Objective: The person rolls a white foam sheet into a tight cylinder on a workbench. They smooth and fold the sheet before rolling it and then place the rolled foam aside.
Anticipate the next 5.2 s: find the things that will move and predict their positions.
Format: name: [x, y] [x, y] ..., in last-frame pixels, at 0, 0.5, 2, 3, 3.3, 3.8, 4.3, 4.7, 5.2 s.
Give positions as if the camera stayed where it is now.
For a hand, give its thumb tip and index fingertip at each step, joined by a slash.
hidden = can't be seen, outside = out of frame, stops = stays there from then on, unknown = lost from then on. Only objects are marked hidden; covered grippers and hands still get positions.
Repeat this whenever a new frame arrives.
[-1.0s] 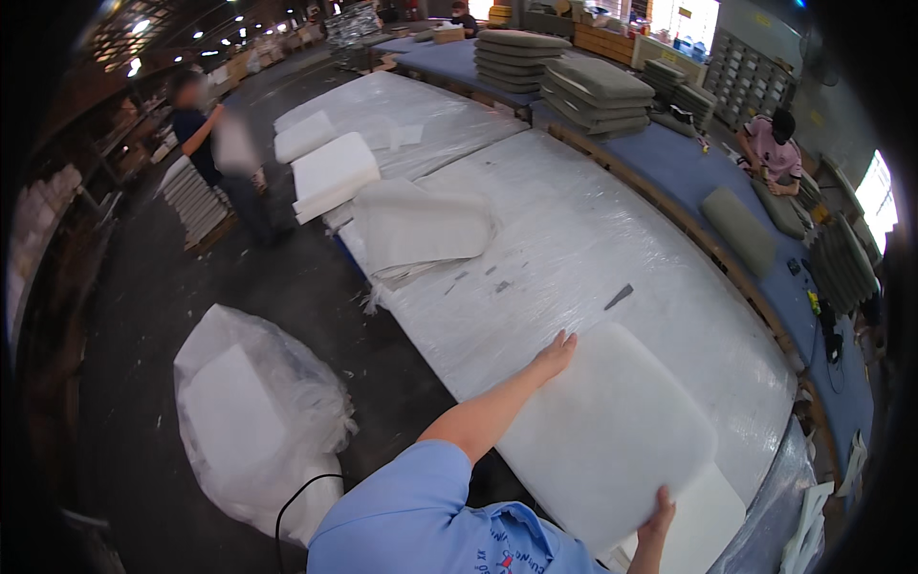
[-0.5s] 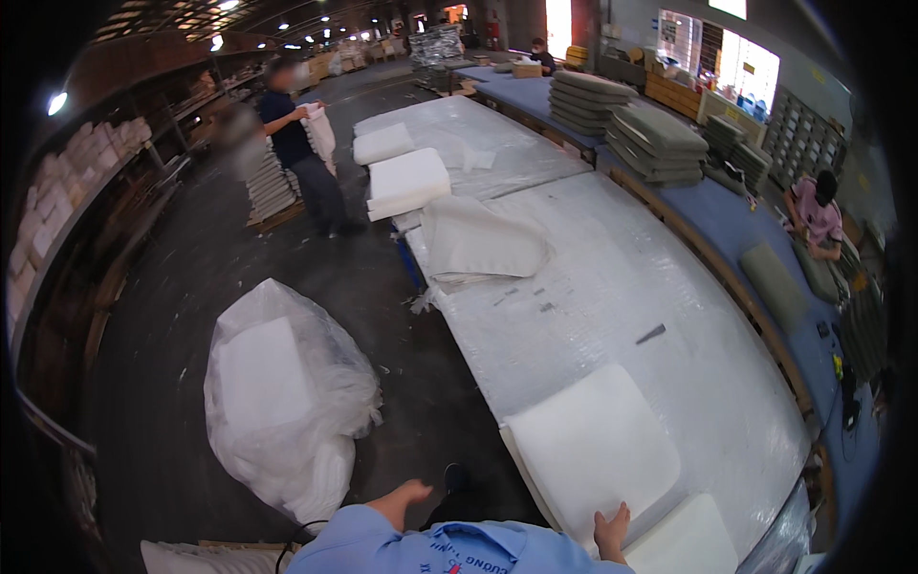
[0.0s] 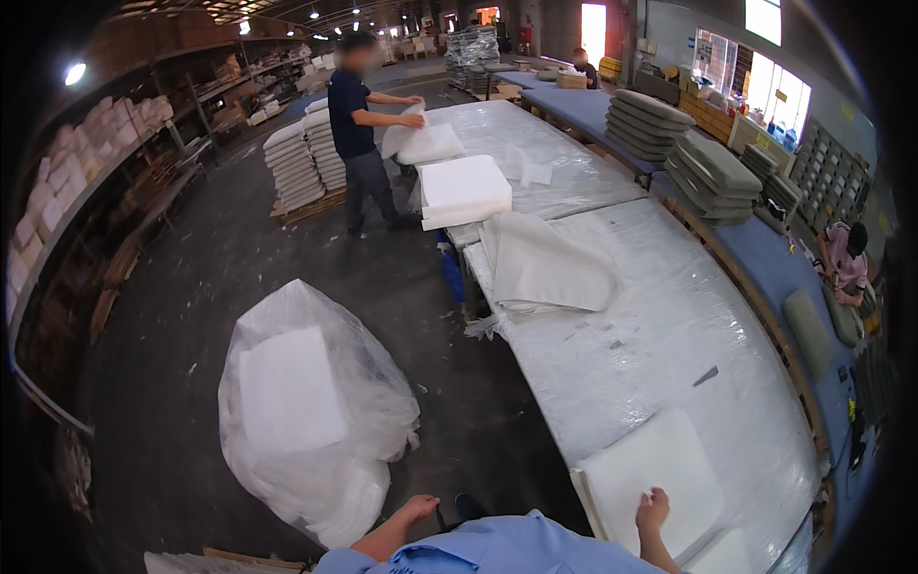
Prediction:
light grey fabric cushion cover: [549, 264] [549, 264] [536, 237] [445, 367] [489, 371] [565, 487] [604, 506] [605, 522] [632, 571]
left hand: [445, 496]/[443, 503] [404, 465]/[407, 472] [399, 360]/[401, 363] [449, 353]/[451, 359] [496, 399]/[496, 405] [545, 433]/[547, 438] [627, 553]/[629, 548] outside outside
right hand: [644, 495]/[655, 488] [523, 393]/[525, 392] [572, 228]/[566, 231] [474, 311]/[482, 314] [498, 388]/[502, 391] [621, 481]/[624, 480] [607, 526]/[605, 517] [601, 525]/[591, 520] [630, 525]/[625, 522]

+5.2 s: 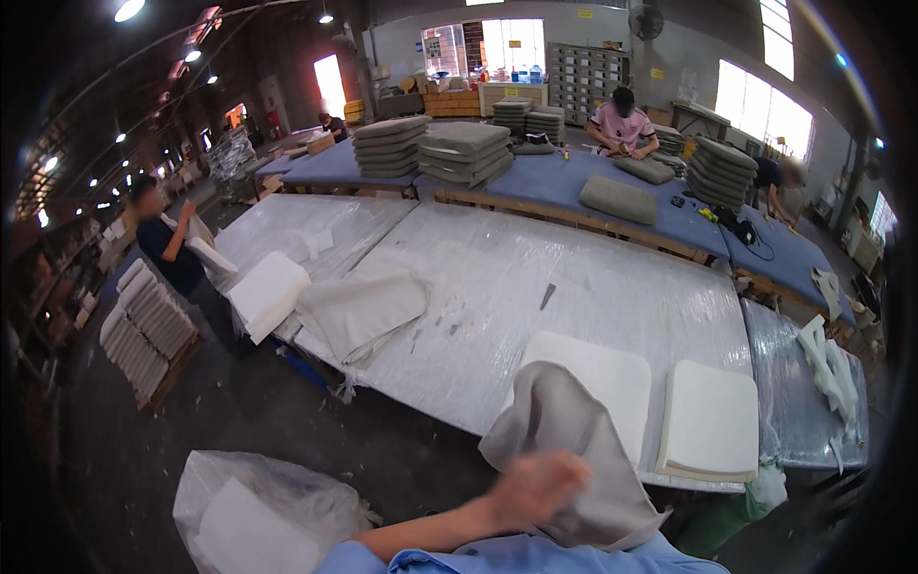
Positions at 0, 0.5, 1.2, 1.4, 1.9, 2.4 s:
light grey fabric cushion cover: [574, 452] [572, 479] [577, 468] [562, 386] [505, 479] [516, 422]
left hand: [577, 480]/[580, 474] [496, 427]/[499, 419] [509, 478]/[518, 445] [546, 510]/[547, 444] [442, 435]/[437, 431] [454, 427]/[446, 429]
right hand: [532, 426]/[528, 428] [515, 462]/[518, 462] [511, 436]/[515, 434] [533, 386]/[533, 384] [474, 480]/[479, 485] [520, 431]/[524, 439]

